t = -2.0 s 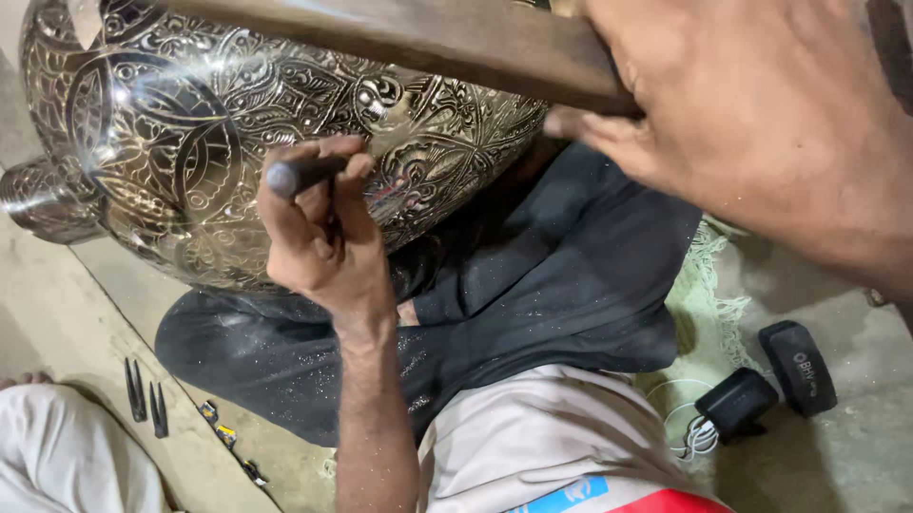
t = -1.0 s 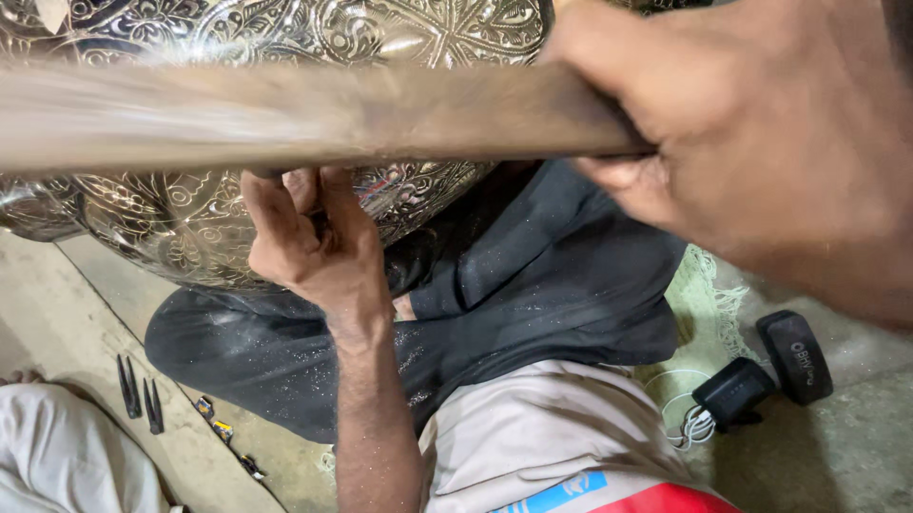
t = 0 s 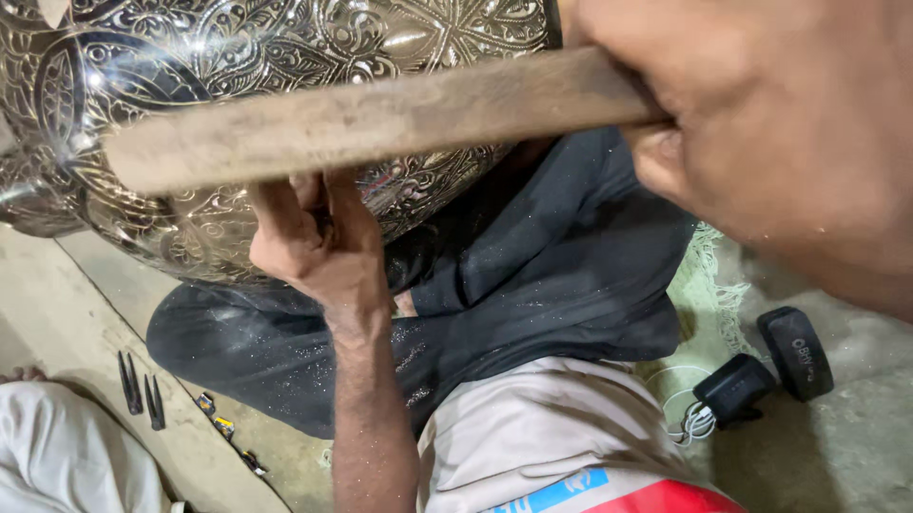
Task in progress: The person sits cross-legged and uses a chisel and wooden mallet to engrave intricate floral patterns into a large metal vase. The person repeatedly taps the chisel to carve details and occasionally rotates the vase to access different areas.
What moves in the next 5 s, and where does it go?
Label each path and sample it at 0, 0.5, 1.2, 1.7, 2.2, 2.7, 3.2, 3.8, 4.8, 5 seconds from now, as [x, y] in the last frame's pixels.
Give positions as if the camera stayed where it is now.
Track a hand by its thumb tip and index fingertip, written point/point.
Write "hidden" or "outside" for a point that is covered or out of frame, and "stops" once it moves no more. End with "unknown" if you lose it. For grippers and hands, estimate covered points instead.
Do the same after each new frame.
dark metal chisel: hidden hidden [329, 132] [341, 121] [334, 131] [328, 139] hidden hidden [323, 151] [71, 225]
wooden mallet stick: [392, 117] [339, 114] [333, 68] [337, 56] [392, 77] [483, 62] [348, 135] [372, 107] [459, 81] [519, 69]
left hand: [324, 164]/[292, 163] [331, 157]/[304, 139] [333, 142]/[327, 122] [334, 131]/[336, 107] [333, 141]/[344, 117] [339, 134]/[318, 96] [318, 153]/[276, 120] [333, 142]/[293, 116] [318, 164]/[312, 136] [140, 198]/[57, 189]
right hand: [608, 121]/[570, 64] [635, 116]/[599, 53] [585, 101]/[580, 53] [602, 123]/[620, 59] [640, 110]/[632, 58] [605, 143]/[620, 78] [551, 145]/[555, 95] [589, 135]/[593, 67] [667, 107]/[658, 65] [657, 121]/[663, 75]

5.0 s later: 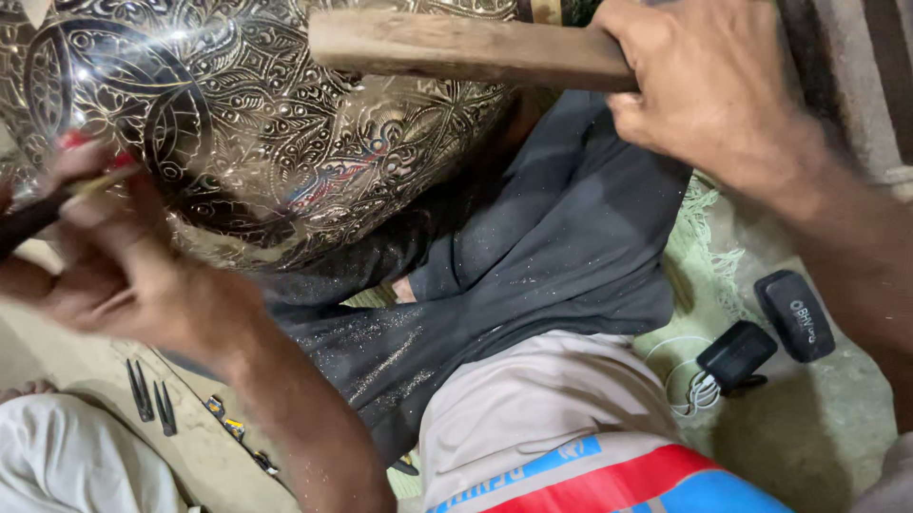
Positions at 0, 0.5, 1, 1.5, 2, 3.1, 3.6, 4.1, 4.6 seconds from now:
dark metal chisel: [40, 214] [120, 230] [144, 204] [297, 165] [273, 130] hidden [288, 129] [49, 144] [293, 102]
wooden mallet stick: [478, 50] [563, 17] [592, 12] [460, 64] [502, 38] [353, 85] [438, 54] [566, 8] [572, 58]
left hand: [107, 187]/[26, 180] [185, 216]/[130, 219] [211, 206]/[147, 189] [312, 163]/[272, 129] [290, 134]/[258, 112] [306, 145]/[290, 149] [296, 137]/[281, 140] [152, 136]/[66, 119] [304, 130]/[281, 72]
right hand: [616, 93]/[616, 46] [561, 110]/[584, 100] [561, 116]/[586, 110] [545, 147]/[568, 101] [521, 69]/[503, 9] [641, 58]/[629, 29] [683, 53]/[663, 9] [604, 78]/[618, 43] [568, 167]/[590, 148]

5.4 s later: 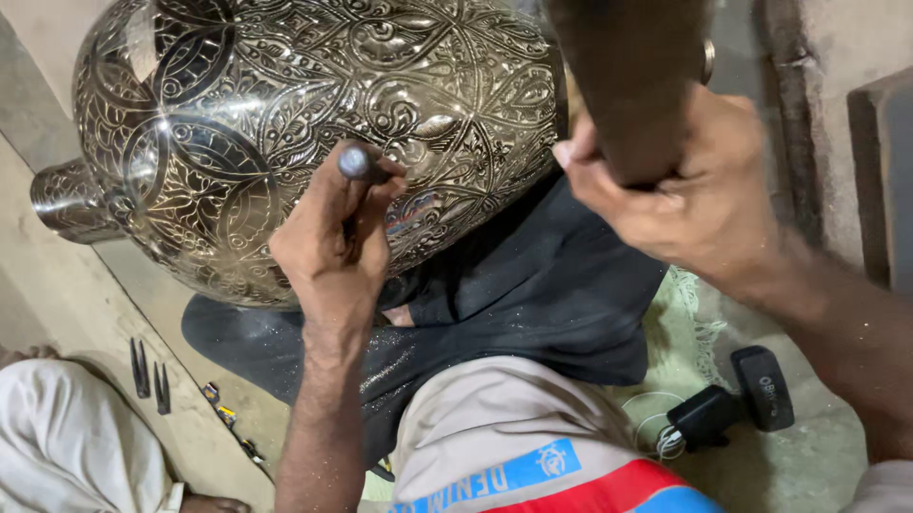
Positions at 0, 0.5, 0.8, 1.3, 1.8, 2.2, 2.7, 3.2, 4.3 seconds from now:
dark metal chisel: [364, 167] [374, 173] [380, 177] [389, 183] [391, 178] [378, 143] [438, 154] [430, 148] [459, 150]
wooden mallet stick: [631, 78] [402, 145] [411, 156] [376, 114] [420, 135] [538, 92] [546, 137] [609, 100] [575, 103]
left hand: [371, 195]/[367, 150] [379, 198]/[378, 172] [384, 203]/[382, 185] [381, 206]/[384, 182] [382, 190]/[390, 167] [378, 154]/[369, 118] [441, 172]/[437, 123] [425, 162]/[431, 128] [435, 169]/[458, 127]
right hand: [573, 166]/[575, 110] [610, 146]/[592, 104] [607, 159]/[596, 119] [602, 168]/[590, 124] [608, 162]/[619, 124] [592, 195]/[617, 155] [610, 230]/[624, 199] [629, 179]/[647, 155] [639, 192]/[640, 152]

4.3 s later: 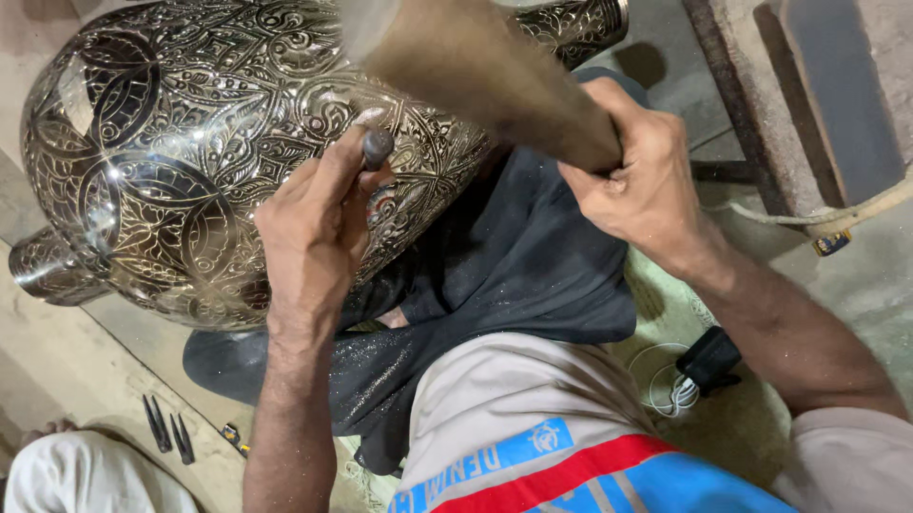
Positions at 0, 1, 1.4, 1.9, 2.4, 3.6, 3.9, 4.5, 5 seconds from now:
dark metal chisel: [377, 150] [399, 153] [404, 155] [410, 154] [416, 165] [432, 184] [434, 190] [437, 197] [438, 205]
wooden mallet stick: [485, 74] [552, 64] [503, 81] [647, 43] [485, 138] [497, 155] [620, 138] [587, 163] [596, 193]
left hand: [360, 174]/[365, 128] [382, 182]/[386, 138] [386, 185]/[397, 139] [395, 187]/[398, 153] [399, 193]/[402, 158] [408, 207]/[421, 181] [410, 209]/[427, 183] [408, 214]/[437, 185] [404, 216]/[435, 192]
right hand: [574, 151]/[561, 111] [561, 153]/[571, 127] [558, 149]/[569, 134] [554, 174]/[558, 159] [555, 180]/[560, 163] [557, 201]/[568, 188] [567, 198]/[585, 187] [544, 222]/[562, 214] [578, 221]/[585, 210]

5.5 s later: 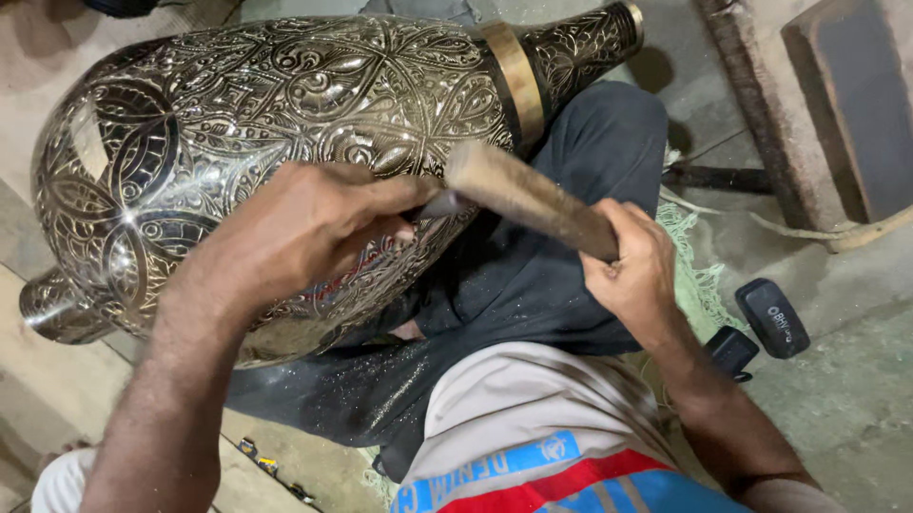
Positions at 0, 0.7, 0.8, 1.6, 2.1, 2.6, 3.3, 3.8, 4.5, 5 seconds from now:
dark metal chisel: [435, 207] [126, 160] [115, 174] [238, 235] [231, 238] hidden hidden hidden hidden [274, 215]
wooden mallet stick: [531, 200] [715, 165] [648, 118] [385, 110] [277, 128] [176, 255] [220, 206] [157, 202] [260, 206] [173, 152]
left hand: [397, 223]/[428, 201] [183, 182]/[131, 136] [165, 203]/[102, 152] [262, 236]/[203, 209] [259, 230]/[216, 217] [278, 245]/[259, 247] [277, 239]/[267, 242] [285, 242]/[269, 238] [294, 238]/[280, 232] [283, 230]/[273, 213]
right hand: [585, 245]/[591, 221] [564, 223]/[587, 210] [553, 229]/[572, 206] [498, 141]/[486, 90] [439, 102]/[384, 52] [417, 113]/[348, 69] [406, 110]/[340, 67] [423, 122]/[364, 79] [433, 115]/[383, 82] [464, 120]/[414, 75]

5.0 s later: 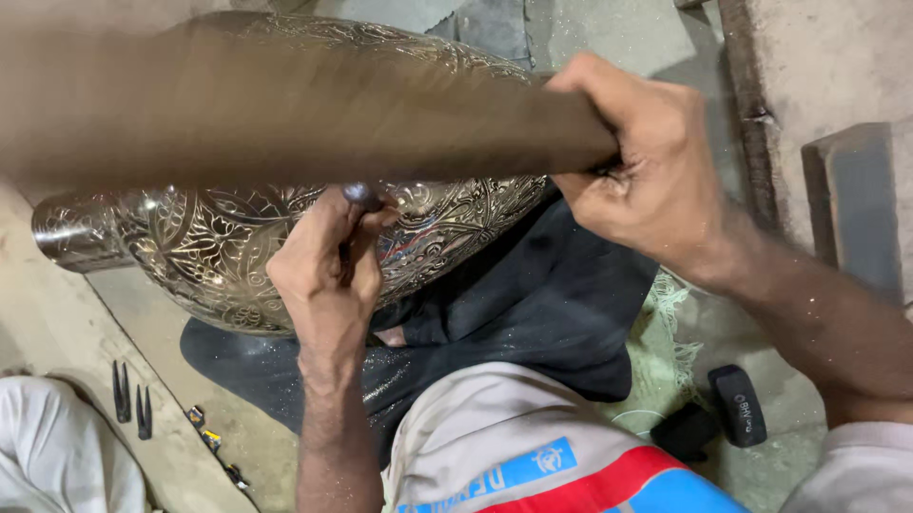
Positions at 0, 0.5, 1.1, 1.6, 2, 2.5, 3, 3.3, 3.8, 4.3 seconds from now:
dark metal chisel: [364, 197] [360, 213] [343, 203] [328, 193] [316, 185] [346, 207] [349, 213] [352, 205] [356, 191] hidden
wooden mallet stick: [314, 117] [446, 123] [469, 167] [475, 171] [495, 123] [434, 113] [286, 171] [367, 169] [316, 112] [400, 158]
left hand: [365, 212]/[365, 194] [375, 215]/[362, 189] [374, 216]/[366, 208] [363, 224]/[359, 216] [332, 189]/[312, 161] [370, 212]/[342, 184] [361, 217]/[339, 208] [364, 211]/[352, 197] [367, 204]/[363, 184] [378, 204]/[373, 181]
right hand: [576, 162]/[555, 114] [586, 124]/[572, 98] [628, 146]/[613, 115] [638, 162]/[624, 123] [624, 155]/[620, 124] [587, 126]/[582, 85] [561, 122]/[526, 76] [561, 123]/[535, 79] [571, 123]/[547, 79] [595, 137]/[566, 86]

